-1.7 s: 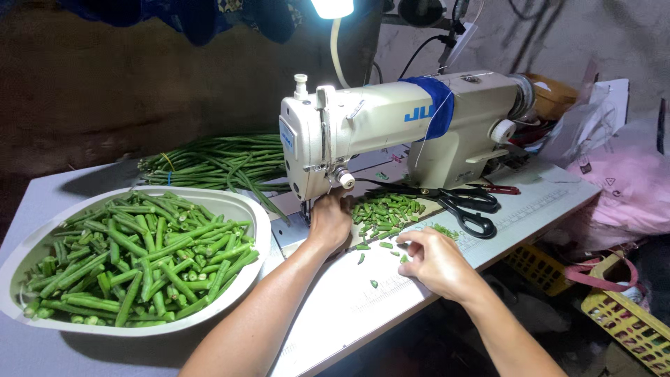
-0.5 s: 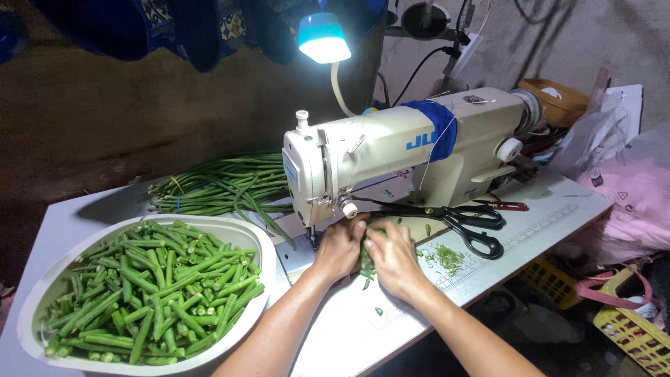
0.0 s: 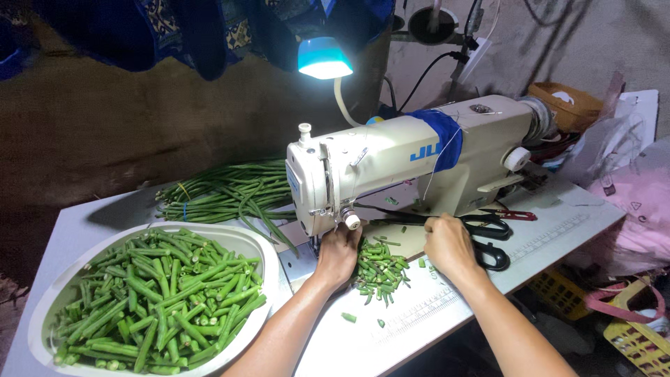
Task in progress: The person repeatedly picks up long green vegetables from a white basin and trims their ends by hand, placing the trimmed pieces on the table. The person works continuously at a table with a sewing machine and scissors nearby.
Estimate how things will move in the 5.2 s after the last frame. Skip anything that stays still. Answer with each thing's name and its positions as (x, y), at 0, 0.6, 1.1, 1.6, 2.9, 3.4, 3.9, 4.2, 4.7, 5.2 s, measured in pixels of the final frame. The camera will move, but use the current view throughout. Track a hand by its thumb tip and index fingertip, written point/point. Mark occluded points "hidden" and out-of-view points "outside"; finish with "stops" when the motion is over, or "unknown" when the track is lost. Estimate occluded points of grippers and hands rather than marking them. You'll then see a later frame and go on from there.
pile of small green bean ends: (380, 270) (380, 270) (380, 270) (371, 267) (379, 270) (393, 283) (400, 285) (404, 280) stops
short green bean piece: hidden hidden hidden hidden hidden hidden hidden hidden (393, 286) (391, 267)
left hand: (357, 228)/(361, 224) (358, 224)/(364, 222) (358, 224)/(364, 222) (364, 229)/(372, 225) (364, 225)/(361, 242) (371, 235)/(376, 240) (358, 238)/(368, 240) (342, 231)/(357, 233) (360, 243)/(365, 242) (388, 270)/(386, 261)
right hand: (432, 235)/(428, 228) (377, 283)/(374, 272) (354, 365)/(354, 355) (371, 248)/(372, 236) (393, 253)/(373, 238) (415, 266)/(399, 244) (394, 277)/(378, 253) (403, 263)/(391, 241) (390, 295)/(393, 287) (393, 273)/(391, 265)

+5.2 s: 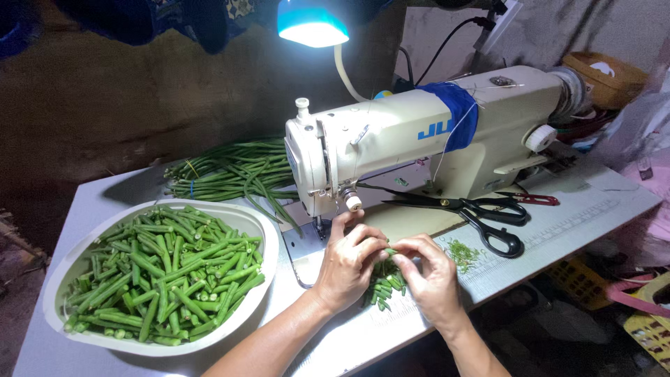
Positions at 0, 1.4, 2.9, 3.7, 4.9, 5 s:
short green bean piece: (390, 251) (403, 240) (398, 246) (400, 224) stops
left hand: (387, 254)/(385, 245) (400, 243)/(403, 226) (393, 249)/(402, 221) (343, 218)/(354, 210) (344, 214)/(355, 211) (350, 215)/(360, 211)
right hand: (393, 258)/(390, 249) (408, 247)/(406, 243) (406, 246)/(402, 244) (409, 235)/(405, 235) (451, 242)/(447, 233) (430, 257)/(424, 248)

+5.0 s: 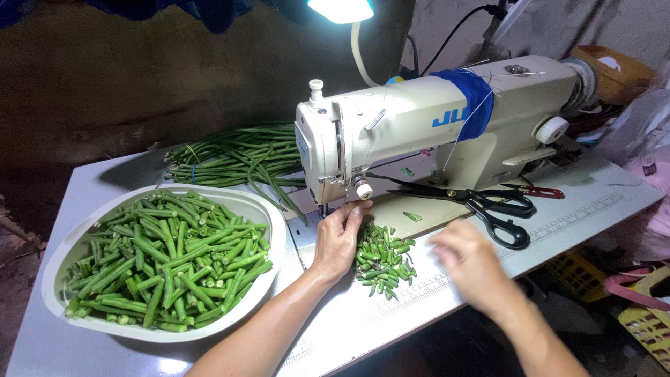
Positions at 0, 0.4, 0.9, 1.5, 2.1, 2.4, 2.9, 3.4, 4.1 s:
short green bean tip: hidden (401, 260) (405, 240) (406, 244) (406, 235) (405, 238) (410, 243) (409, 243) (405, 238)
left hand: (359, 207)/(368, 204) (376, 225)/(383, 218) (401, 244)/(406, 237) (403, 248)/(404, 237) (402, 238)/(405, 226) (401, 242)/(402, 231) (401, 248)/(407, 239) (405, 248)/(407, 237) (400, 239)/(406, 227)
right hand: (438, 251)/(432, 242) (402, 270)/(401, 259) (421, 237)/(411, 236) (411, 248)/(408, 241) (407, 249)/(408, 240) (410, 249)/(407, 240) (408, 256)/(405, 247) (405, 250)/(403, 246) (410, 248)/(410, 239)

